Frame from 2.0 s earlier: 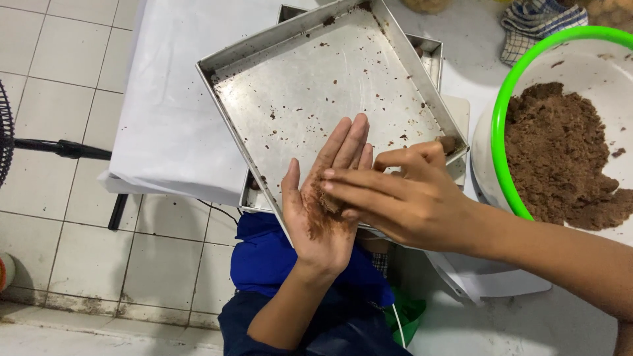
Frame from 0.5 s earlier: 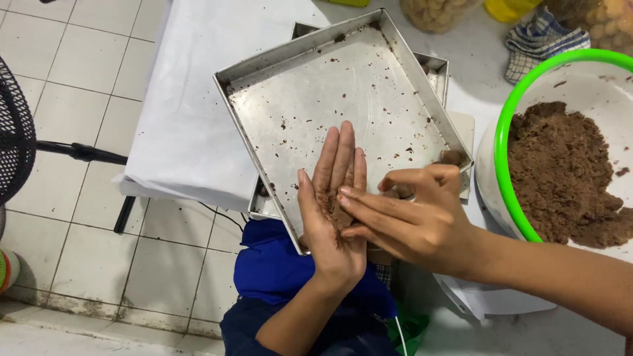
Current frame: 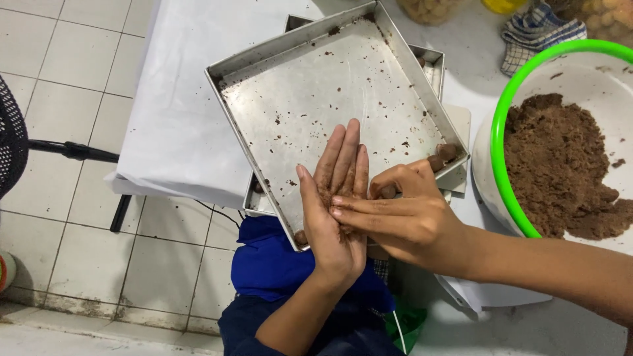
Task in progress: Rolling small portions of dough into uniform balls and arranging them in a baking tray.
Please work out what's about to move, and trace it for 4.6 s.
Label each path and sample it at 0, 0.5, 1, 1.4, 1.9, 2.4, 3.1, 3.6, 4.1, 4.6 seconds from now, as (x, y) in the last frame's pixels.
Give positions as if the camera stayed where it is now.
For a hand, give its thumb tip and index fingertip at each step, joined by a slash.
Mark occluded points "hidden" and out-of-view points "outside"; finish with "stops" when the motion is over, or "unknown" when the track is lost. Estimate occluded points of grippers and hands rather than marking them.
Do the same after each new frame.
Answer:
small brown dough ball: (346, 225) (343, 205) (343, 217) (344, 222) (333, 208) (340, 224) (329, 216) (327, 229) (336, 238) (337, 236)
left hand: (298, 171)/(344, 127) (302, 165)/(351, 124) (307, 165)/(354, 126) (312, 166)/(358, 130) (289, 170)/(326, 126) (285, 179)/(330, 130) (288, 170)/(328, 128) (289, 182)/(322, 134) (295, 199)/(343, 155) (296, 194)/(344, 154)
right hand: (362, 229)/(337, 218) (352, 224)/(338, 197) (354, 218)/(334, 212) (358, 215)/(343, 217) (347, 226)/(340, 204) (350, 233)/(335, 218) (344, 233)/(331, 212) (337, 288)/(330, 240) (339, 269)/(338, 241) (342, 265)/(337, 235)

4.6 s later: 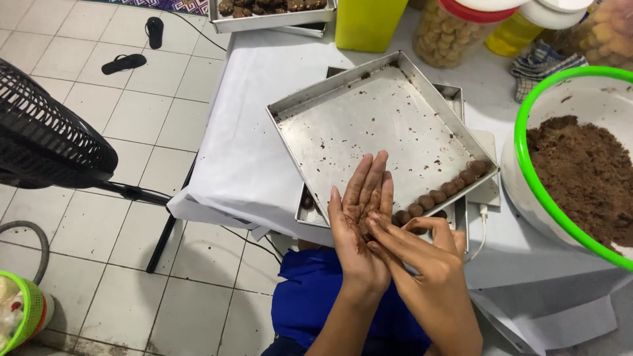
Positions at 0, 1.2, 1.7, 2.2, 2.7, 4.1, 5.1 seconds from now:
small brown dough ball: (368, 227) (369, 233) (365, 239) (358, 233) (368, 223) (363, 233) (363, 239)
left hand: (332, 190)/(371, 156) (338, 192)/(375, 161) (339, 196)/(373, 163) (335, 195)/(363, 161) (340, 197)/(369, 159) (330, 201)/(361, 161) (317, 204)/(344, 166)
right hand: (374, 257)/(369, 227) (375, 259)/(367, 224) (377, 265)/(364, 237) (355, 283)/(359, 234) (372, 281)/(373, 219) (392, 287)/(373, 238) (382, 287)/(363, 245)

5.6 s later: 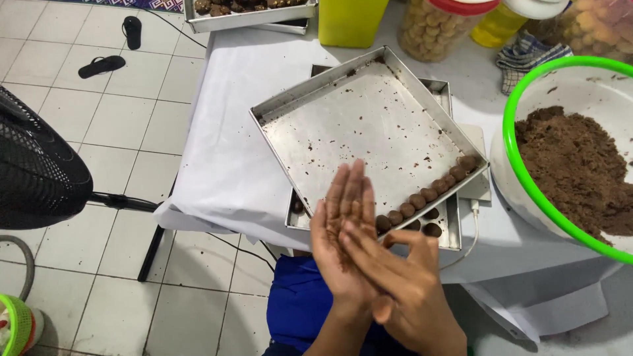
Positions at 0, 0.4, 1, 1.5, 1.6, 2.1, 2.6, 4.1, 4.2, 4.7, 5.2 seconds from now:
small brown dough ball: (347, 235) (346, 237) (344, 240) (359, 231) (349, 242) (353, 234) (356, 226) (353, 224) (350, 232) (347, 233) (344, 234)
left hand: (318, 207)/(349, 166) (321, 205)/(352, 165) (318, 205)/(348, 164) (326, 205)/(358, 163) (309, 206)/(335, 166) (317, 206)/(343, 165) (323, 206)/(356, 165) (312, 203)/(343, 163) (318, 202)/(349, 161) (329, 201)/(363, 162) (310, 202)/(339, 162)
right hand: (368, 306)/(345, 241) (369, 295)/(349, 236) (364, 318)/(342, 245) (389, 299)/(365, 229) (395, 319)/(359, 246) (373, 325)/(338, 252) (385, 301)/(357, 231) (381, 269)/(363, 229) (361, 289)/(350, 239) (370, 269)/(356, 226) (386, 301)/(348, 244)

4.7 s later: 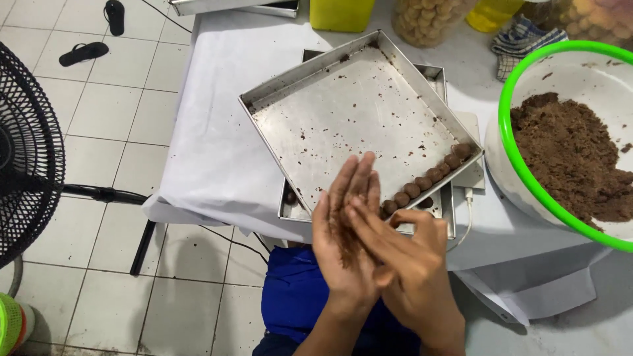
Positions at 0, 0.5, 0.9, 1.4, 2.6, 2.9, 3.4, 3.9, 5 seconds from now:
left hand: (323, 196)/(358, 155) (303, 197)/(333, 156) (297, 202)/(327, 158) (310, 203)/(344, 155) (294, 208)/(322, 160) (310, 212)/(340, 165) (295, 213)/(327, 166) (315, 211)/(345, 168) (312, 206)/(344, 166)
right hand: (366, 265)/(350, 220) (382, 298)/(342, 240) (365, 294)/(345, 230) (380, 289)/(353, 227) (372, 279)/(351, 228) (366, 266)/(351, 219) (395, 320)/(342, 256) (373, 300)/(339, 233) (372, 306)/(339, 233)

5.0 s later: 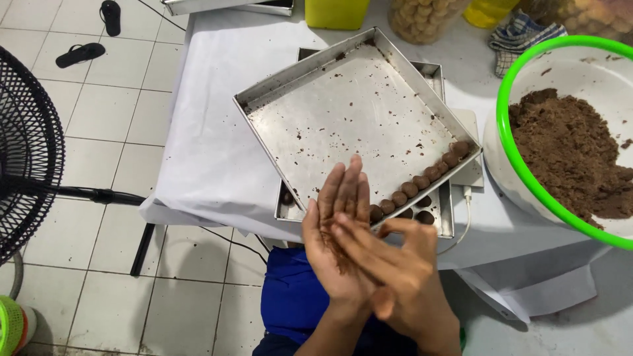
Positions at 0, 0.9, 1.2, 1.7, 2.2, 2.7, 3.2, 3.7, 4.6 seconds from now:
left hand: (309, 206)/(341, 165) (297, 209)/(330, 165) (310, 202)/(344, 163) (294, 202)/(322, 163) (301, 207)/(333, 165) (292, 208)/(320, 165) (308, 206)/(340, 166) (297, 210)/(322, 169) (315, 205)/(348, 167)
right hand: (370, 306)/(337, 232) (383, 300)/(343, 238) (352, 272)/(342, 230) (359, 293)/(335, 241) (356, 288)/(337, 232) (388, 298)/(345, 237) (367, 315)/(331, 245) (391, 300)/(349, 236) (360, 297)/(336, 235)

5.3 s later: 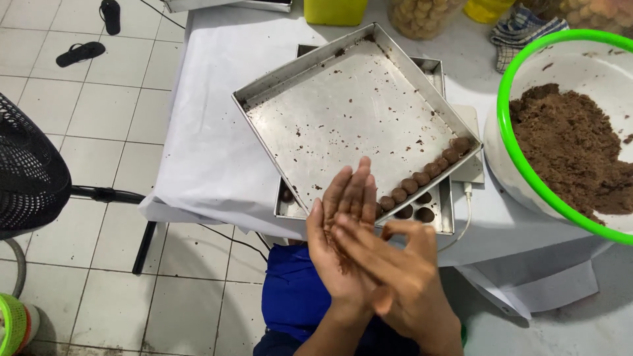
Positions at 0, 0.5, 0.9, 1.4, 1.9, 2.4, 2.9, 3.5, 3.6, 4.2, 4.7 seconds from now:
small brown dough ball: hidden (347, 231) (344, 234) (346, 223) (343, 230) (343, 222) (337, 230) (341, 232) (338, 237) (339, 238) (332, 244)
left hand: (315, 204)/(350, 168) (296, 203)/(326, 163) (301, 200)/(332, 160) (315, 200)/(348, 161) (297, 205)/(325, 163) (312, 197)/(347, 156) (296, 197)/(326, 154) (292, 202)/(322, 161) (286, 202)/(313, 160) (290, 201)/(318, 162) (294, 197)/(323, 157)
right hand: (364, 296)/(337, 235) (385, 291)/(349, 236) (377, 299)/(342, 240) (357, 270)/(345, 229) (366, 293)/(345, 238) (369, 288)/(345, 223) (376, 291)/(348, 220) (363, 297)/(335, 239) (362, 313)/(333, 247) (373, 295)/(341, 235) (365, 321)/(330, 253)

